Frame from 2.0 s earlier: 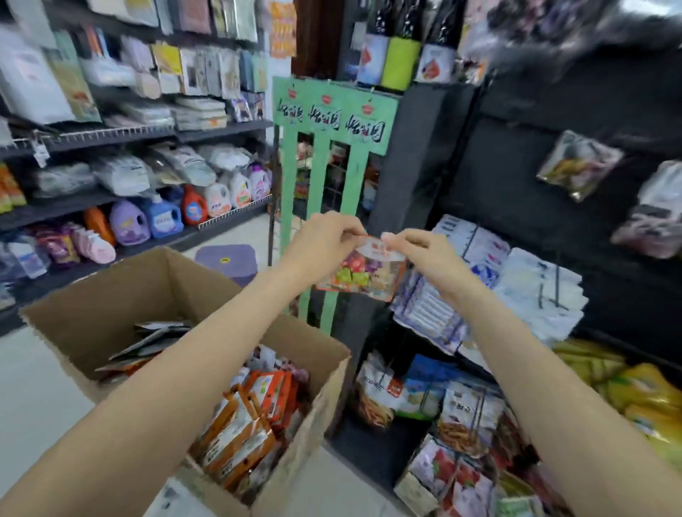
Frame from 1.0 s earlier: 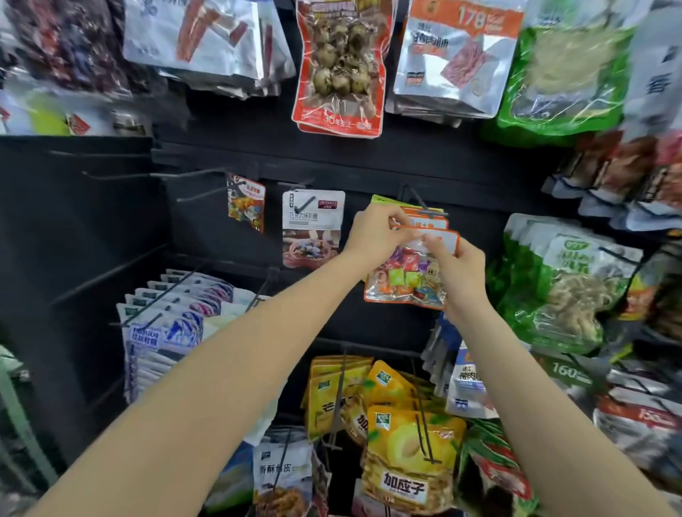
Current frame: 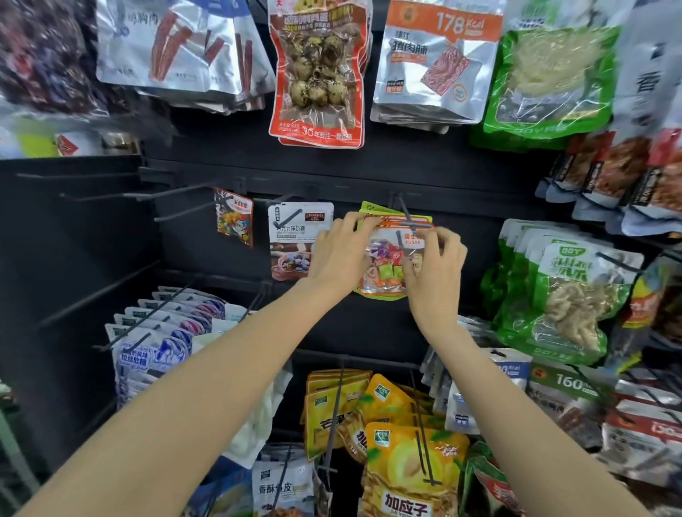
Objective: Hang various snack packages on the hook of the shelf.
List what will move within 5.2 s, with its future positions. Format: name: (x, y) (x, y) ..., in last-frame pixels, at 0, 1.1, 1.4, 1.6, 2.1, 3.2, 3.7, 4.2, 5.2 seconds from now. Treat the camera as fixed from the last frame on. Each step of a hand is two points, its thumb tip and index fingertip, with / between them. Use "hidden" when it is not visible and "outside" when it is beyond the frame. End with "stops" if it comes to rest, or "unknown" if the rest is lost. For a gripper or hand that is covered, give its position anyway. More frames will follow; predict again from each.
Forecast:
orange-edged clear candy bag: (392, 259) hidden hidden hidden hidden (413, 233) (413, 233) hidden hidden
orange-edged clear candy bag: hidden hidden outside outside outside (397, 282) (400, 277) (393, 262) (420, 256)
left hand: (368, 252)/(377, 211) outside outside outside outside (400, 246)/(398, 248) (403, 238)/(403, 237) (383, 232)/(390, 227) (161, 321)/(168, 307)
right hand: (408, 260)/(419, 236) outside outside outside outside (408, 251)/(406, 254) (418, 244)/(414, 245) (415, 242)/(427, 224) (186, 320)/(184, 311)

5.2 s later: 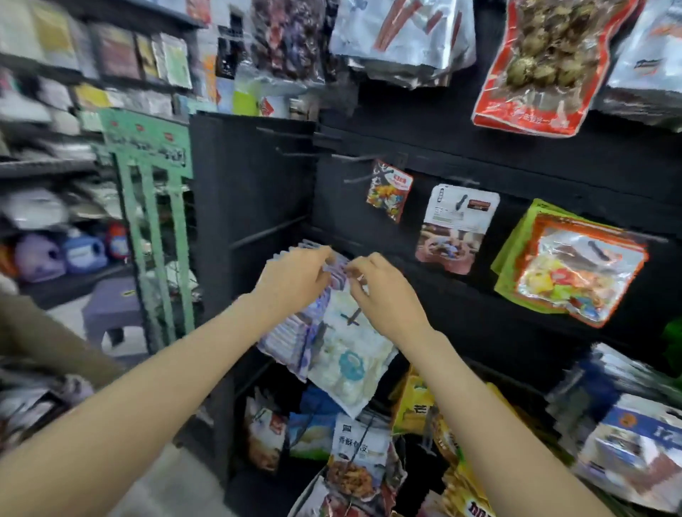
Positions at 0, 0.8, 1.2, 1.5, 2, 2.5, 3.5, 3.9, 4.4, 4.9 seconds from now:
orange-edged clear candy bag: hidden outside outside outside outside (191, 291) (578, 290) (569, 277) (572, 273) (586, 258)
left hand: (325, 270)/(330, 260) outside outside outside outside (214, 258)/(213, 259) (591, 250)/(588, 247) (547, 251)/(562, 226) (535, 264)/(559, 215) (395, 286)/(396, 281)
right hand: (350, 274)/(346, 266) outside outside outside outside (230, 269)/(223, 272) (602, 256)/(605, 252) (596, 258)/(604, 237) (577, 282)/(596, 255) (414, 292)/(407, 291)

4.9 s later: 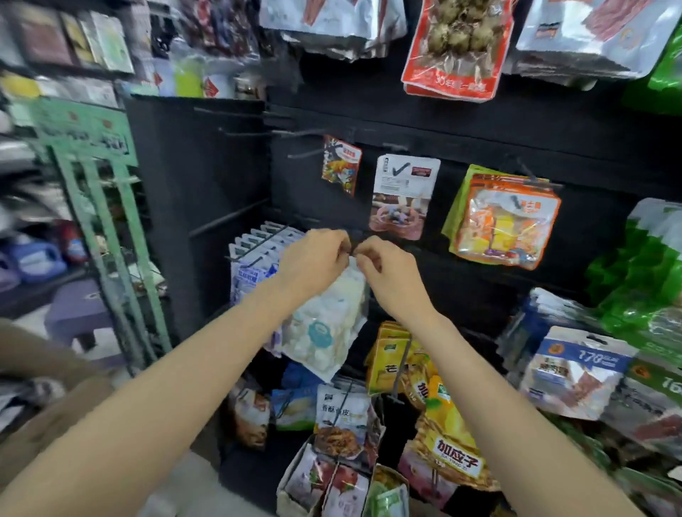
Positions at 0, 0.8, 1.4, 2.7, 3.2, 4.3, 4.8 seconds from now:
orange-edged clear candy bag: outside outside outside (409, 276) (496, 252) (496, 229) (497, 225)
left hand: (343, 252)/(346, 249) outside outside (425, 222)/(421, 224) (510, 204)/(496, 205) (487, 207)/(493, 183) (474, 228)/(486, 174)
right hand: (360, 256)/(354, 256) outside outside (434, 225)/(430, 227) (514, 208)/(508, 212) (523, 214)/(523, 189) (503, 236)/(522, 210)

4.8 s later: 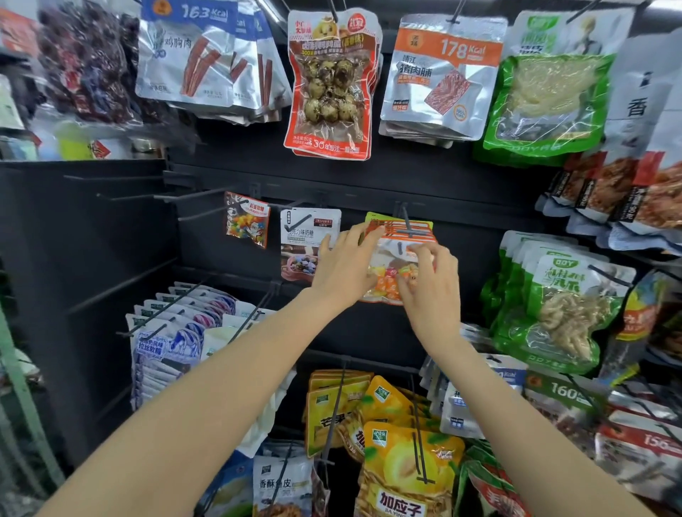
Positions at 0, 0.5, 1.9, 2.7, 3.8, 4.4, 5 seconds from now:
orange-edged clear candy bag: (390, 271) (409, 273) stops
left hand: (377, 272)/(380, 223) (169, 337)/(181, 328) outside outside outside outside outside
right hand: (403, 278)/(414, 253) (189, 338)/(181, 336) outside outside outside outside outside

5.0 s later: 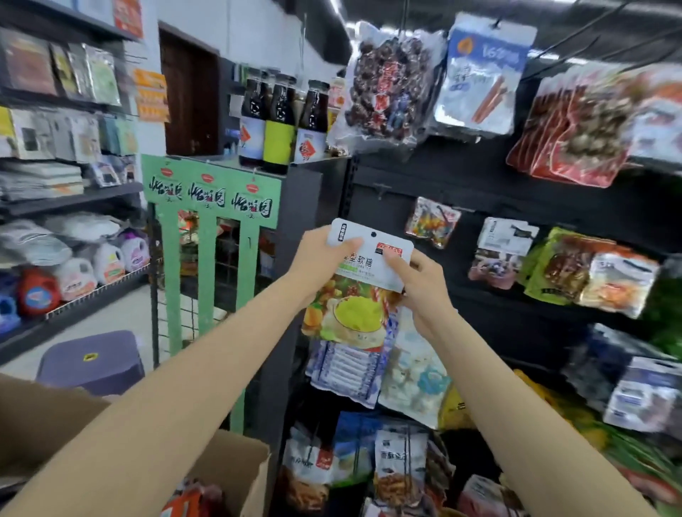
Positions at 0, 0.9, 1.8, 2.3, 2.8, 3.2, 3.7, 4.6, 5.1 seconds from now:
white and green candy pouch: (358, 284) (441, 265) (442, 236) (440, 230) (441, 222) stops
white and green candy pouch: hidden hidden hidden hidden hidden hidden (78, 503) (127, 371) (333, 283)
left hand: (359, 242)/(361, 239) (441, 223)/(436, 230) (430, 216)/(435, 207) (420, 231)/(433, 200) (325, 273)/(326, 274) (133, 412)/(128, 417) outside/(74, 506) (132, 358)/(145, 355) (326, 248)/(326, 252)
right hand: (384, 249)/(379, 249) (463, 230)/(461, 228) (463, 228)/(462, 215) (453, 238)/(455, 216) (354, 273)/(344, 270) (177, 402)/(171, 405) (127, 507)/(133, 506) (184, 321)/(179, 325) (347, 248)/(341, 250)

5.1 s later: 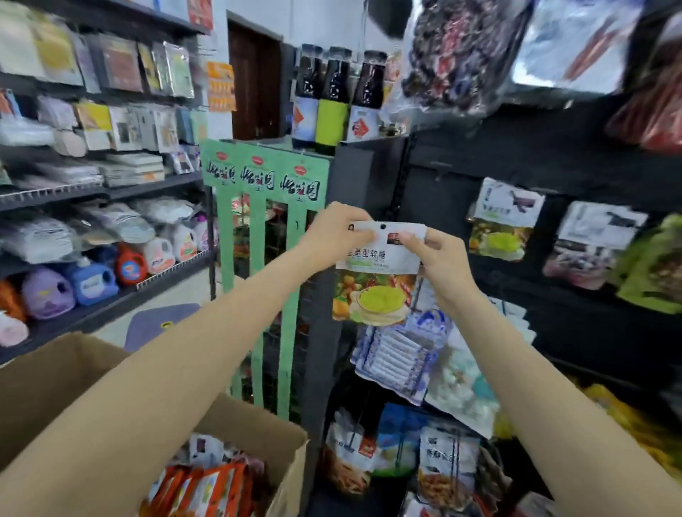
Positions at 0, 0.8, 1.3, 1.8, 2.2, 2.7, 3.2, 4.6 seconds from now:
white and green candy pouch: (378, 273) (543, 251) (545, 246) (533, 223) (542, 217) (533, 217) hidden hidden
left hand: (374, 233)/(375, 238) (531, 203)/(531, 202) (527, 205)/(523, 204) (490, 219)/(503, 186) (498, 228)/(508, 198) (344, 278)/(342, 275) (132, 440)/(106, 416) (86, 389)/(105, 384)
right hand: (398, 234)/(391, 236) (547, 208)/(552, 211) (551, 215)/(546, 206) (531, 226)/(533, 200) (528, 231)/(530, 209) (363, 278)/(352, 278) (158, 424)/(153, 413) (122, 416)/(170, 392)

